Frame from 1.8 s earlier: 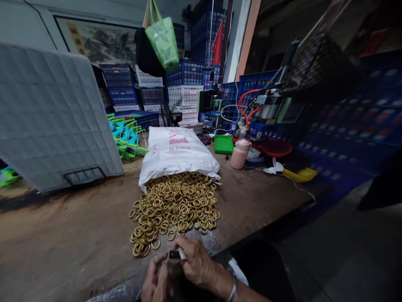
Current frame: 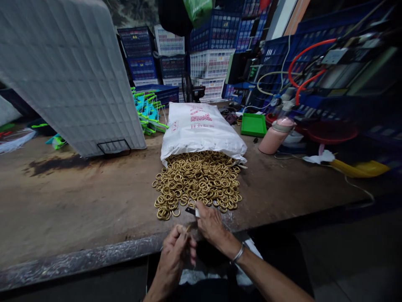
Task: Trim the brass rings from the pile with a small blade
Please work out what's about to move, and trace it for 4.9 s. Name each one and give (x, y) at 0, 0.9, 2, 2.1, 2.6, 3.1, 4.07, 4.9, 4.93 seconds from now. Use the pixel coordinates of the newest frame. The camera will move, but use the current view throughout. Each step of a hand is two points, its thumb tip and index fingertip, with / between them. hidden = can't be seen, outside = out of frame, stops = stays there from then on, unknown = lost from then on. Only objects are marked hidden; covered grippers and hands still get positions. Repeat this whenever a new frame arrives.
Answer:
small blade with white handle: (195, 212) (201, 206) (195, 220) (194, 221) (183, 203) (197, 198) (196, 210) (191, 219) (191, 219)
brass ring: hidden (191, 218) (189, 218) (189, 217) (180, 227) hidden hidden hidden hidden
brass ring: hidden hidden hidden hidden hidden (189, 203) (188, 216) (184, 216) (184, 216)
handful of brass rings: hidden hidden hidden hidden (176, 245) (176, 234) hidden hidden hidden
left hand: (187, 230)/(188, 237) (193, 222)/(191, 216) (190, 216)/(189, 222) (189, 217)/(188, 225) (180, 222)/(184, 226) (179, 215)/(180, 216) (191, 216)/(193, 226) (189, 216)/(185, 222) (189, 216)/(186, 223)
right hand: (202, 217)/(195, 210) (195, 213)/(195, 214) (201, 226)/(193, 222) (201, 226)/(194, 222) (188, 207)/(186, 201) (190, 197)/(189, 202) (190, 209)/(192, 218) (199, 222)/(191, 217) (198, 222)/(191, 216)

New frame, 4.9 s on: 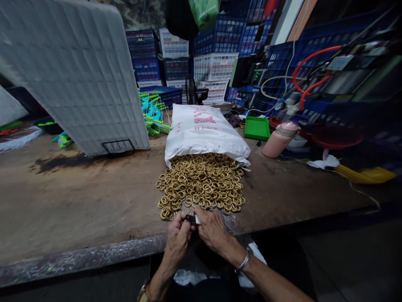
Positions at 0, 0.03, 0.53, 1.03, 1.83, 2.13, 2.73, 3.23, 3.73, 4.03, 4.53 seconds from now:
small blade with white handle: (195, 220) (195, 220) (194, 221) (190, 208) (197, 204) (200, 207) (200, 212) (193, 219) (191, 213) (186, 207) (187, 207)
brass ring: (189, 216) (189, 217) (189, 218) (183, 231) hidden hidden hidden hidden hidden hidden hidden
brass ring: hidden hidden hidden hidden (188, 213) (190, 219) (191, 219) (188, 216) (187, 221) hidden hidden
handful of brass rings: hidden hidden hidden (178, 250) hidden hidden hidden hidden hidden (178, 246) (177, 241)
left hand: (193, 216)/(190, 223) (193, 216)/(190, 223) (190, 222)/(189, 228) (181, 227)/(186, 235) unknown
right hand: (203, 224)/(195, 218) (202, 224)/(195, 217) (201, 228)/(192, 220) (197, 213)/(192, 206) (192, 209)/(192, 211) (192, 215)/(193, 218) (191, 215)/(193, 221) (199, 224)/(192, 222) (198, 217)/(192, 212) (193, 209)/(189, 201) (191, 211)/(189, 202)

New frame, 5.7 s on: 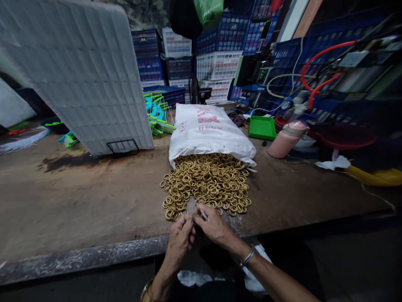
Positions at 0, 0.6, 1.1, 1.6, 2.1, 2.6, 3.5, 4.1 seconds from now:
small blade with white handle: (202, 213) (196, 220) (198, 206) (186, 194) (199, 211) (209, 215) (202, 219) (199, 221)
brass ring: hidden hidden hidden hidden (192, 212) (199, 220) (196, 217) (193, 218)
left hand: (192, 216)/(194, 226) (190, 215)/(191, 221) (189, 221)/(192, 226) (183, 222)/(186, 225) (186, 214)/(189, 214) (197, 216)/(198, 222) (198, 215)/(197, 223) (195, 218)/(194, 225)
right hand: (195, 215)/(197, 219) (201, 224)/(196, 223) (204, 212)/(199, 208) (191, 196)/(190, 192) (203, 214)/(196, 211) (203, 216)/(203, 220) (209, 225)/(200, 222) (205, 225)/(197, 222)

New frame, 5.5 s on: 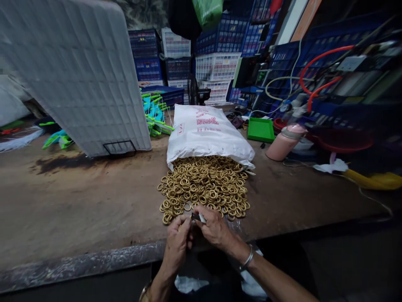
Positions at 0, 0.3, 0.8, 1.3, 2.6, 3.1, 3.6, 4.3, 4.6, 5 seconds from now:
small blade with white handle: (200, 217) (203, 209) (207, 216) (212, 224) (201, 216) (215, 213) (238, 219) (240, 218) (234, 222) (217, 231)
brass ring: (193, 217) (195, 223) (199, 226) (203, 233) hidden hidden hidden hidden hidden hidden
brass ring: hidden hidden hidden hidden hidden hidden (230, 227) (236, 225) (231, 233) (216, 233)
left hand: (189, 217)/(192, 221) (193, 219)/(195, 224) (198, 223)/(198, 233) (203, 233)/(203, 240) unknown
right hand: (197, 219)/(193, 217) (197, 212)/(198, 223) (200, 216)/(202, 223) (209, 228)/(206, 231) (211, 218)/(205, 213) (216, 218)/(213, 217) (232, 223)/(234, 229) (233, 216)/(235, 225) (227, 221)/(229, 229) (220, 236)/(214, 235)

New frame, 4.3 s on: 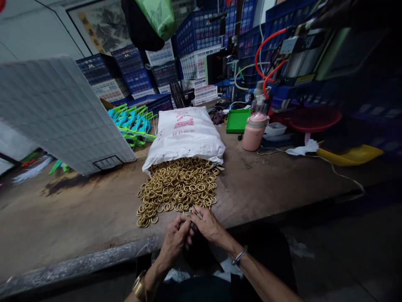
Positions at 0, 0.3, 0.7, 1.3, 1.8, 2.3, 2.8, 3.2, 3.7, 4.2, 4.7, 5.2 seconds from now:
small blade with white handle: (198, 214) (191, 218) (179, 228) (175, 230) (175, 232) (184, 207) (182, 193) (179, 213) (183, 212) (178, 215) (174, 223) (174, 224)
brass ring: (190, 221) (185, 228) (170, 230) (165, 231) (164, 230) (163, 235) (160, 238) hidden hidden hidden hidden hidden
brass ring: hidden hidden hidden hidden hidden hidden hidden (171, 216) (171, 222) (169, 222) (164, 220) (162, 221)
left hand: (192, 220)/(191, 226) (182, 227)/(185, 233) (166, 230)/(170, 236) (164, 232)/(168, 238) (165, 232)/(167, 239) (162, 234)/(167, 241) (160, 226)/(163, 230) (164, 216)/(168, 214) (169, 221)/(171, 228) (166, 221)/(168, 229) (160, 220)/(164, 225) (159, 222)/(162, 229)
right hand: (191, 213)/(194, 220) (185, 218)/(187, 225) (181, 232)/(177, 231) (181, 236)/(176, 231) (180, 237)/(175, 232) (188, 210)/(183, 205) (185, 195)/(184, 194) (179, 214)/(177, 215) (174, 212)/(177, 225) (172, 214)/(175, 222) (178, 229)/(171, 226) (179, 232)/(172, 225)

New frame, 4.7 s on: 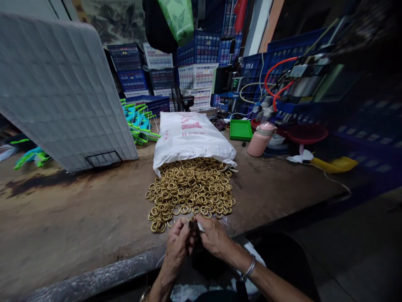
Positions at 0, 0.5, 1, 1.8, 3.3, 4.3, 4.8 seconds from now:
small blade with white handle: (198, 226) (197, 227) (196, 228) (194, 217) (201, 214) (198, 212) (196, 220)
brass ring: (192, 221) (191, 223) (191, 225) (192, 234) hidden hidden hidden
left hand: (190, 221)/(190, 228) (191, 223)/(189, 233) (191, 225)/(190, 235) (190, 234)/(190, 245) (187, 217)/(189, 217) (187, 220)/(190, 224) (188, 218)/(189, 227)
right hand: (203, 232)/(195, 230) (206, 236)/(194, 228) (203, 237)/(193, 230) (202, 223)/(195, 217) (189, 217)/(192, 221) (188, 213)/(191, 220) (198, 222)/(193, 224)

